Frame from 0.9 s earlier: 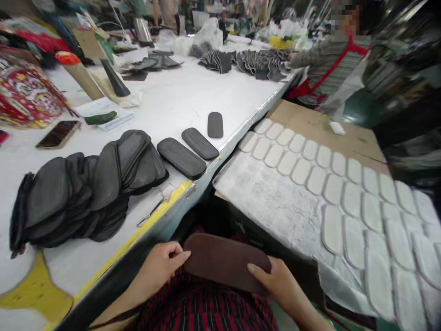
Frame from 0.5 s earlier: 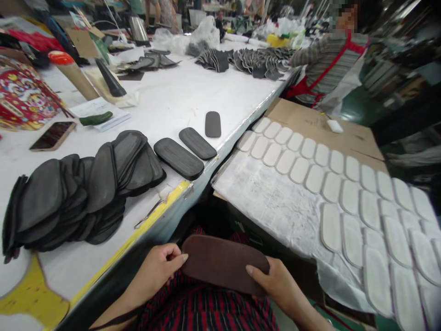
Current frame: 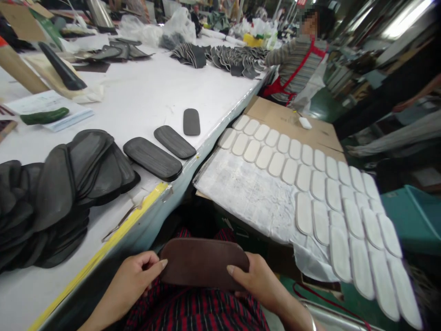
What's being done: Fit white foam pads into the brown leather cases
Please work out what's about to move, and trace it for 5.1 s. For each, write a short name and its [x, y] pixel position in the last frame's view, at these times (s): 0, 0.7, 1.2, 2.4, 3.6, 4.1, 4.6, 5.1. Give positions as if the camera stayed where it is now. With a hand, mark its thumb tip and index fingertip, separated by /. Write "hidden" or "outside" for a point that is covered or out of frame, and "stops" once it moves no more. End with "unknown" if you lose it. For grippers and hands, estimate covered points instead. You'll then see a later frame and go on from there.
right hand: [229, 267]/[226, 267] [244, 264]/[246, 273] [245, 264]/[246, 275] [241, 262]/[248, 272] [246, 273]/[246, 250] [235, 271]/[236, 245] [234, 260]/[233, 248] [219, 296]/[224, 249]

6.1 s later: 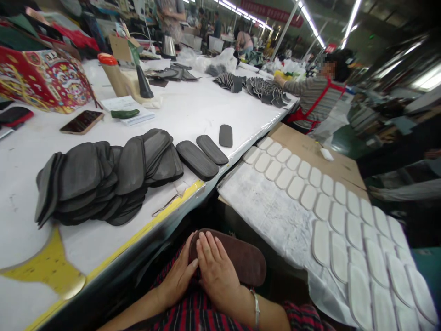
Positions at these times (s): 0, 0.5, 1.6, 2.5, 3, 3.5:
brown leather case: [229, 257] [221, 250] [224, 259] [228, 252] [230, 256] [234, 254]
left hand: [195, 258]/[192, 234] [207, 266]/[196, 232] [203, 260]/[197, 235] [207, 255]/[208, 227] [235, 278]/[249, 260] [243, 284]/[255, 253]
right hand: [200, 268]/[198, 242] [224, 269]/[228, 233] [197, 246]/[210, 234] [270, 234]/[260, 232] [265, 261]/[259, 245] [270, 287]/[268, 243]

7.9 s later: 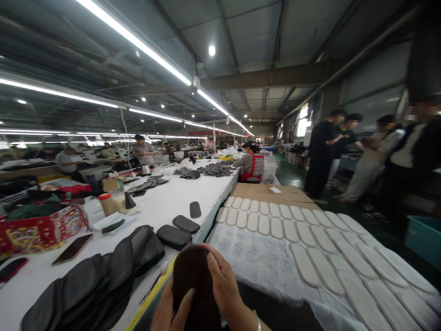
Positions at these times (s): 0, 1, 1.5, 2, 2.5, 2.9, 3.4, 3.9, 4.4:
brown leather case: [194, 290] [196, 300] [197, 310] outside outside outside outside [200, 320] [200, 319]
right hand: [208, 256]/[201, 246] [205, 261]/[201, 250] [203, 275]/[201, 253] [201, 295]/[192, 297] outside [200, 318]/[200, 325] outside [208, 288]/[201, 287] [201, 281]/[202, 285]

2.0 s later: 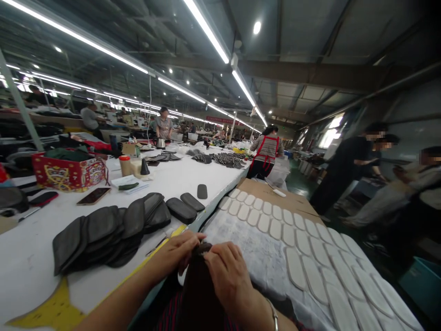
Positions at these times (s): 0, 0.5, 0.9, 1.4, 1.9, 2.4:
brown leather case: [200, 292] [185, 310] [192, 302] [191, 305] [207, 280] [207, 279]
left hand: [199, 244]/[208, 240] [207, 259]/[215, 259] [206, 265]/[216, 260] [214, 267]/[222, 263] [210, 264]/[211, 254] [210, 258]/[211, 258]
right hand: [212, 261]/[204, 260] [208, 304]/[198, 299] [209, 278]/[207, 283] [213, 305]/[210, 301] [217, 258]/[212, 255] [212, 250]/[212, 254]

